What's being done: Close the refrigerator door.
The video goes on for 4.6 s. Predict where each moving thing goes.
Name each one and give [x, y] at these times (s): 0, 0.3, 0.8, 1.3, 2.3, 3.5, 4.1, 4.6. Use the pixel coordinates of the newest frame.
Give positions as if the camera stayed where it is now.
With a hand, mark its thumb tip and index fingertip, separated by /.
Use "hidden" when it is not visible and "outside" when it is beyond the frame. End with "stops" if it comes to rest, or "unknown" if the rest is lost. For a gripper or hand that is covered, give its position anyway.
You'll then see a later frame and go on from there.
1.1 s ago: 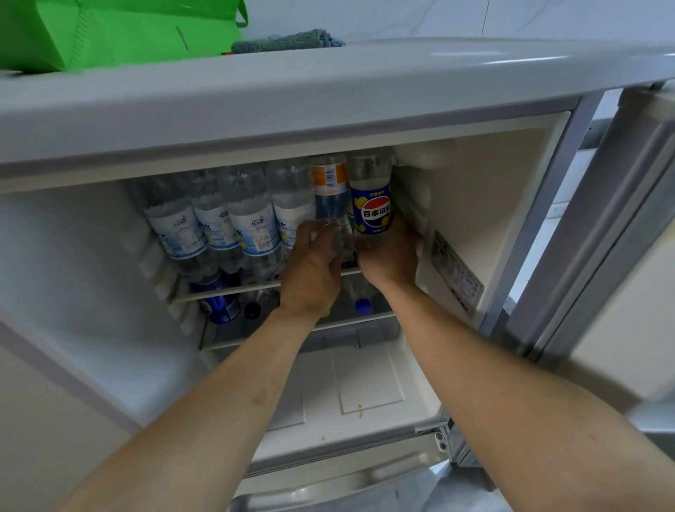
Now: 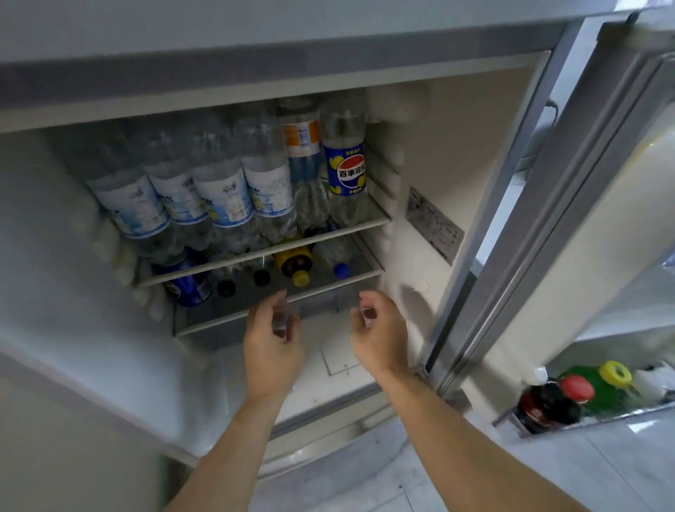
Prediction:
silver upper refrigerator door: [591, 269] [591, 269] [591, 269] [591, 269] outside [451, 471] [296, 333] [301, 293]
left hand: [294, 319]/[288, 293] [304, 378]/[299, 360] [413, 492]/[402, 476] outside outside unknown
right hand: [355, 310]/[358, 296] [367, 377]/[369, 364] [533, 493]/[535, 492] outside outside unknown

